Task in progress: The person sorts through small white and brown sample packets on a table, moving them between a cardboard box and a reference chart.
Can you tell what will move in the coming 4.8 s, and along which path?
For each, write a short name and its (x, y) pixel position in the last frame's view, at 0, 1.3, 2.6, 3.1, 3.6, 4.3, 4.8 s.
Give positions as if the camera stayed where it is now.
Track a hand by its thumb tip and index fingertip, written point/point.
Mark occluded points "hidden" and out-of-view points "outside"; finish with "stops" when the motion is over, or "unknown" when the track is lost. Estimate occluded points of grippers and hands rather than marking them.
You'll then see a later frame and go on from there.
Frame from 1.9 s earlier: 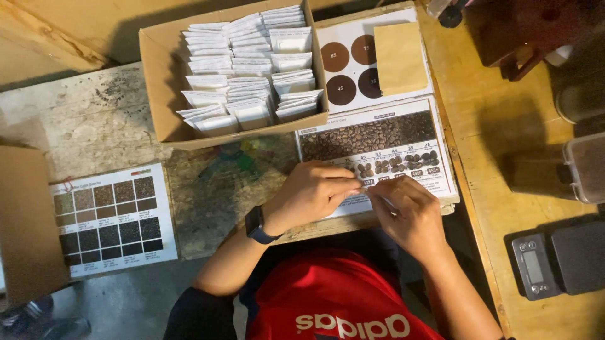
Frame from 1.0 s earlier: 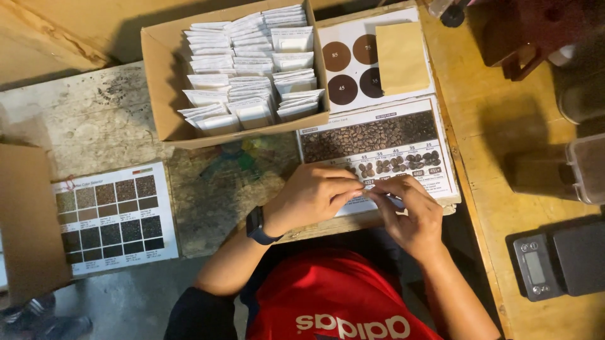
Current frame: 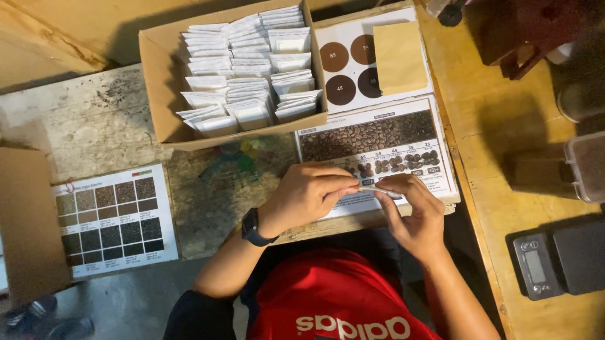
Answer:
tan kraft paper pouch: (376, 189) hidden (345, 145) stops
white filter sachet: (382, 191) (372, 190) (377, 183) (372, 182) (381, 182) (378, 175) (374, 182)
left hand: (351, 187)/(357, 188) (358, 188)/(364, 183) (359, 155)/(366, 111) (355, 153)/(359, 107) (365, 160)/(369, 113) (368, 165)/(365, 108) (372, 165)/(376, 116)
right hand: (379, 193)/(380, 189) (366, 193)/(366, 184) (377, 184)/(379, 183) (374, 180)/(375, 183) (378, 179)/(381, 182) (370, 180)/(365, 176) (376, 176)/(374, 184)

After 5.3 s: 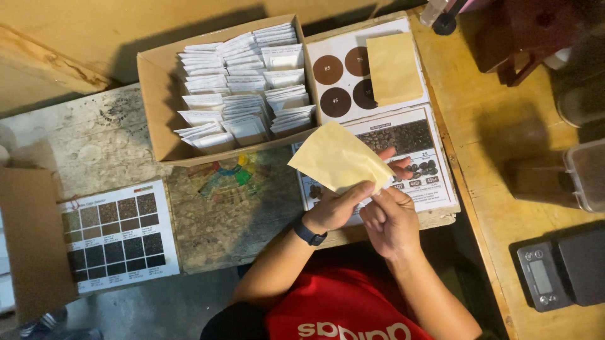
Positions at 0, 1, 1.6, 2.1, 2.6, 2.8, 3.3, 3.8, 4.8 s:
tan kraft paper pouch: (340, 160) (340, 168) (342, 172) (338, 171) (343, 175) (344, 176) (343, 180) (335, 174) (352, 173)
left hand: (375, 190)/(392, 150) (345, 172)/(358, 142) (350, 181)/(358, 138) (345, 183)/(356, 139) (356, 197)/(370, 147) (357, 201)/(371, 149) (347, 174)/(353, 141) (326, 162)/(336, 138) (364, 190)/(351, 162)
right hand: (374, 187)/(373, 199) (367, 202)/(369, 219) (367, 205)/(373, 214) (368, 203)/(373, 212) (369, 203)/(374, 208) (372, 202)/(376, 207) (374, 206)/(379, 214) (376, 195)/(375, 191) (363, 198)/(371, 183)

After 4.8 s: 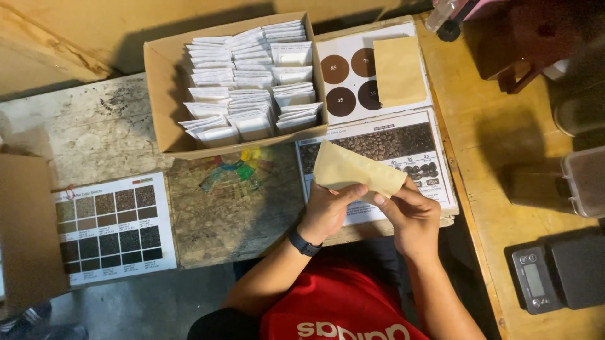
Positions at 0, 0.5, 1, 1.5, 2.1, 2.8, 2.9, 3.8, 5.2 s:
tan kraft paper pouch: (358, 171) (361, 175) (356, 175) (369, 177) (334, 177) (338, 170) (341, 171) (363, 147) (357, 118)
left hand: (369, 188)/(358, 161) (372, 199)/(364, 177) (360, 187)/(352, 163) (358, 191)/(339, 153) (329, 188)/(325, 178) (327, 174)/(324, 176) (329, 176)/(328, 176) (351, 149)/(340, 153) (338, 128)/(330, 122)
right hand: (368, 197)/(377, 181) (372, 198)/(376, 185) (378, 196)/(383, 186) (378, 183)/(382, 174) (340, 192)/(348, 174) (341, 180)/(343, 168) (348, 178)/(348, 169) (366, 146)/(367, 149) (366, 104)/(364, 102)

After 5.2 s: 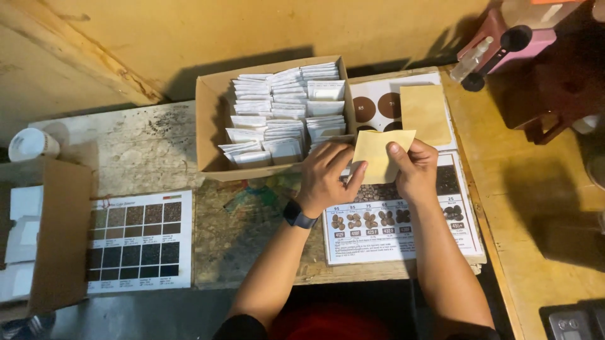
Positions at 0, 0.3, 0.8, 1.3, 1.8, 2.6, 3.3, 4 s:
open cardboard box of white sachets: (275, 118) (295, 111) (310, 111) stops
tan kraft paper pouch: (382, 156) (394, 153) (404, 148) (409, 148) (401, 133) (392, 122) (378, 104) (385, 123)
left hand: (365, 163)/(357, 157) (379, 161)/(373, 159) (390, 170)/(382, 149) (340, 164)/(335, 162) (384, 145)/(376, 130) (378, 122)/(371, 121) (361, 98)/(353, 109) (375, 106)/(365, 118)
right hand: (391, 143)/(390, 142) (402, 137)/(401, 132) (417, 133)/(414, 130) (424, 132)/(420, 131) (416, 123)/(413, 125) (405, 115)/(403, 123) (379, 130)/(384, 132) (386, 119)/(394, 121)

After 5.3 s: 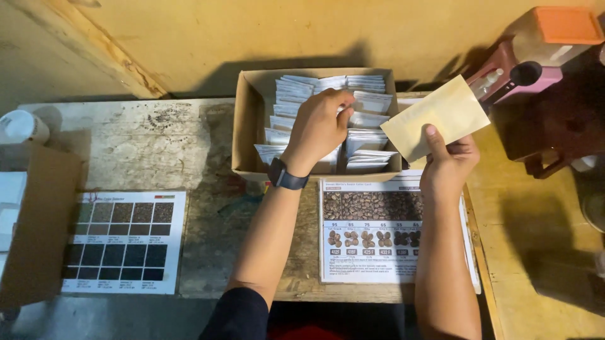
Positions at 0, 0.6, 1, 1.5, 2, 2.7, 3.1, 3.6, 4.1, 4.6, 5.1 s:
tan kraft paper pouch: (435, 119) (448, 121) (452, 123) (448, 126) (463, 126) (444, 99) (387, 50) (368, 76) (364, 76) (362, 69) (362, 69)
left hand: (350, 111)/(353, 103) (359, 93)/(359, 93) (354, 91)/(359, 100) (374, 100)/(368, 97) (385, 105)/(368, 118) (360, 101)/(346, 102) (362, 103)/(349, 116) (360, 107)/(336, 110) (359, 106)/(350, 100) (343, 95)/(343, 105) (364, 80)/(361, 84)
right hand: (427, 122)/(437, 125) (428, 127)/(436, 124) (429, 128)/(434, 126) (428, 123)/(437, 122) (427, 129)/(433, 128) (441, 114)/(455, 104) (392, 66)/(415, 86) (385, 95)/(398, 97) (382, 89)/(390, 76) (390, 95)/(389, 83) (381, 117)/(374, 104)

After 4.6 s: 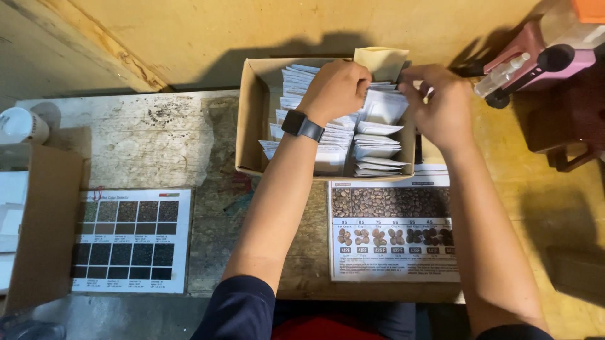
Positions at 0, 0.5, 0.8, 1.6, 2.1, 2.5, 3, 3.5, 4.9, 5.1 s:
open cardboard box of white sachets: (325, 118) (325, 118) (325, 118) (326, 120) (315, 117) (301, 112) stops
white filter sachet: hidden (379, 78) (380, 64) (466, 111) (440, 126) (431, 139) (418, 151) (410, 145) (405, 151) (407, 153)
left hand: (352, 86)/(353, 97) (376, 70)/(373, 74) (379, 46)/(373, 50) (331, 180)/(329, 171) (324, 174)/(314, 174) (313, 168)/(303, 166) (408, 170)/(397, 154) (408, 165)/(400, 152) (400, 170)/(392, 161) (403, 172)/(396, 157)
right hand: (404, 86)/(404, 72) (394, 110)/(386, 95) (404, 94)/(409, 79) (459, 125)/(467, 117) (434, 141)/(443, 132) (423, 153)/(432, 143) (413, 166)/(422, 156) (408, 161)/(410, 152) (401, 164)/(399, 181) (405, 162)/(405, 180)

